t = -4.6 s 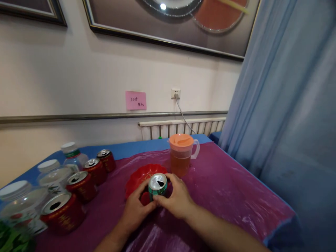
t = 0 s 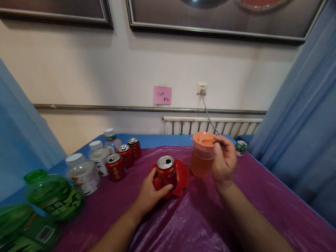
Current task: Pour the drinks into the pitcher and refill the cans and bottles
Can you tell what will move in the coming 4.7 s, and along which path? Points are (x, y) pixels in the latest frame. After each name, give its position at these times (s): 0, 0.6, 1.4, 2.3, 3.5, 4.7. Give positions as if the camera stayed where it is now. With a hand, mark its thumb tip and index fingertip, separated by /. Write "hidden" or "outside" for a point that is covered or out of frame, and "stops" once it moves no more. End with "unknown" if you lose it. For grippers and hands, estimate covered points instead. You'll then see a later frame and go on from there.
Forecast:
clear pitcher with orange lid: (203, 154) (205, 154) (206, 155) (202, 166) (204, 171) (204, 171)
left hand: (173, 185)/(167, 167) (170, 178)/(163, 165) (171, 181)/(165, 166) (173, 185)/(164, 167) (174, 187)/(166, 170) (173, 188)/(166, 170)
right hand: (218, 145)/(217, 140) (223, 144)/(220, 151) (219, 140)/(224, 148) (207, 145)/(214, 153) (203, 149)/(212, 157) (203, 150)/(212, 157)

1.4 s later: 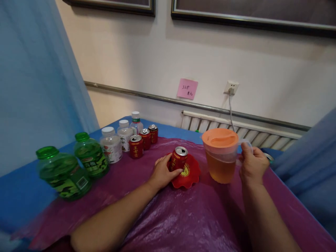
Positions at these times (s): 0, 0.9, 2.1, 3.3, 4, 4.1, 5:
clear pitcher with orange lid: (221, 155) (215, 165) (217, 170) stops
left hand: (181, 170)/(178, 155) (182, 174)/(177, 156) (184, 177)/(178, 158) stops
right hand: (243, 143)/(244, 153) (228, 145)/(233, 155) (223, 147)/(230, 159) stops

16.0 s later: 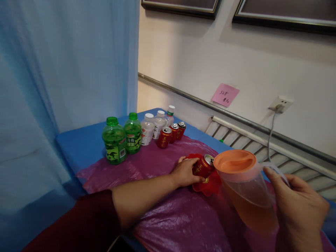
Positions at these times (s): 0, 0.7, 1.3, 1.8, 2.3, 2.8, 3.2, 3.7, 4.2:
red drink can: (204, 166) (203, 166) (204, 166) (205, 164) (207, 161) (207, 163) (206, 162) (206, 162) (211, 168)
clear pitcher with orange lid: (245, 190) (245, 189) (245, 188) (246, 175) (248, 171) (250, 174) (252, 177) (264, 174) (264, 174)
left hand: (207, 183)/(203, 166) (207, 183)/(203, 166) (207, 183)/(203, 166) (205, 178)/(203, 160) (205, 174)/(204, 156) (204, 175)/(203, 157) (202, 174)/(202, 156) (202, 173)/(202, 156) (204, 178)/(205, 159)
right hand: (265, 167)/(271, 181) (266, 167)/(272, 181) (266, 167)/(271, 180) (279, 165)/(280, 180) (283, 167)/(282, 183) (298, 175)/(284, 180) (307, 185)/(292, 186) (230, 178)/(237, 169) (208, 178)/(220, 164)

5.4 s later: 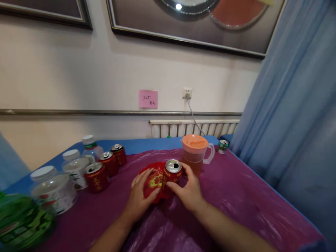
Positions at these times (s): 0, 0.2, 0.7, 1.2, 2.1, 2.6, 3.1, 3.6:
red drink can: (172, 176) (192, 172) (233, 157) (232, 156) stops
left hand: (158, 187)/(154, 171) (155, 183)/(152, 169) (154, 180)/(152, 169) (152, 181)/(151, 171) (152, 182)/(152, 174) (118, 177)/(107, 167) (107, 178)/(81, 178) (110, 177)/(90, 178)
right hand: (168, 183)/(176, 165) (188, 177)/(196, 161) (230, 157)/(238, 153) unknown

